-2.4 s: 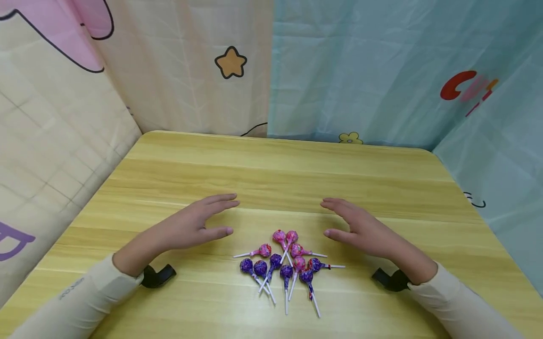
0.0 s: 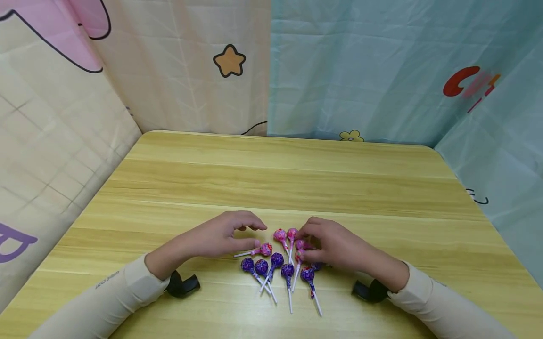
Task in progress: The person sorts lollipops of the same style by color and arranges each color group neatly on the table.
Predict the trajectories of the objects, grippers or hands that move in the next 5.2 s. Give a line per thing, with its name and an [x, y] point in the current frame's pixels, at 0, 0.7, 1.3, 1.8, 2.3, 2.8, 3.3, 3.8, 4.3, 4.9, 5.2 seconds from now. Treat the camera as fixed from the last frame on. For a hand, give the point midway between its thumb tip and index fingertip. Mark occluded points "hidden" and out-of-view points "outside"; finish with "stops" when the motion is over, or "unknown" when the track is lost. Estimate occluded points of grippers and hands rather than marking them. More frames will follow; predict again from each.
pink lollipop: [264, 250] [264, 250] [264, 250] [264, 250] [264, 250] [264, 250] [266, 248] [266, 248] [263, 242] [257, 217] [254, 205]
pink lollipop: [300, 245] [308, 238] stops
left hand: [261, 238] [263, 240] [265, 242] [265, 245] [266, 250] [266, 252] [267, 251] [268, 251] [264, 245] [259, 219] [256, 205]
right hand: [295, 251] [304, 244] [305, 238] stops

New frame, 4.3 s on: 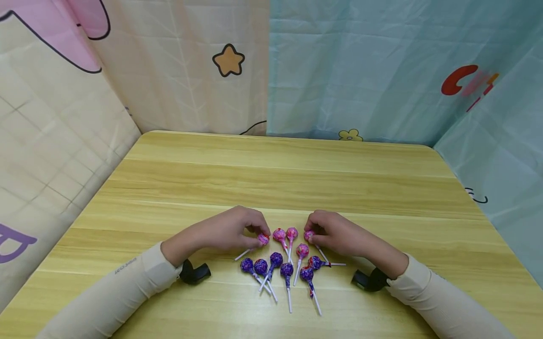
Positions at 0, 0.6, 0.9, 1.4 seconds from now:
pink lollipop: [262, 241] [256, 217] [254, 204] [256, 181]
left hand: [263, 244] [258, 219] [255, 204] [256, 181]

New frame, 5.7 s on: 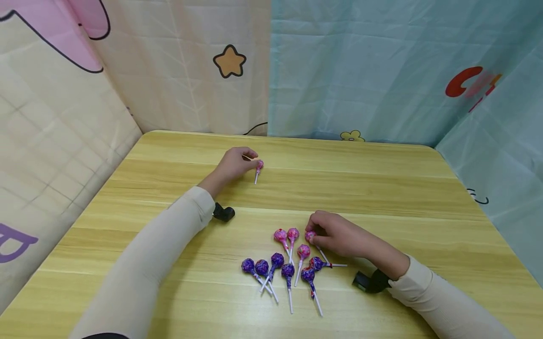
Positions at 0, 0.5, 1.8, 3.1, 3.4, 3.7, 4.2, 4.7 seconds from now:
pink lollipop: hidden hidden [308, 240] [309, 231] [306, 223] [300, 213] [291, 198] [280, 181]
left hand: [257, 161] [266, 182] [280, 240] stops

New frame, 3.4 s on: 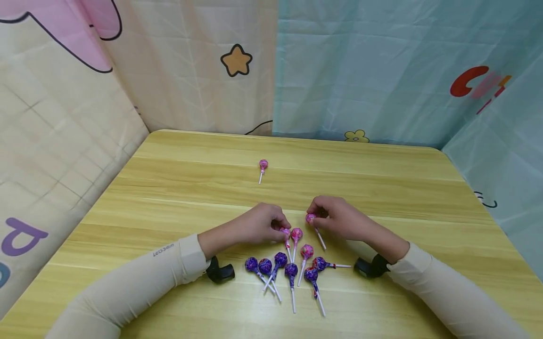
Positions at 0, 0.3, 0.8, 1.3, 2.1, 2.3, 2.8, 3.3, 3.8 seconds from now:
pink lollipop: [311, 220] [306, 210] [297, 196] [286, 179] [275, 165] stops
right hand: [308, 221] [301, 211] [293, 196] [282, 178] [271, 163] stops

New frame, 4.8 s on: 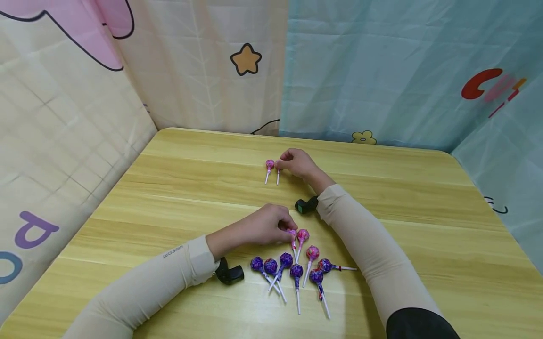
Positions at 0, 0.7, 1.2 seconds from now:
right hand: [277, 162] [285, 165] [299, 191]

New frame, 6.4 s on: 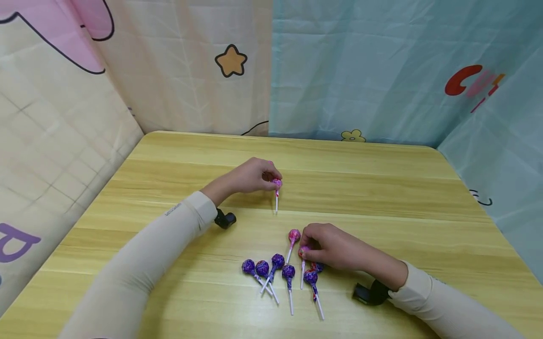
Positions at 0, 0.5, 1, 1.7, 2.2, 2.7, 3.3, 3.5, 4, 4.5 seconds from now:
pink lollipop: [277, 185] [279, 164] [282, 157] [281, 165] [281, 167] [283, 171] [281, 175] stops
left hand: [278, 185] [279, 167] [280, 158] [281, 164] [280, 165] [281, 167] [275, 161] [273, 161] [284, 167] [292, 190]

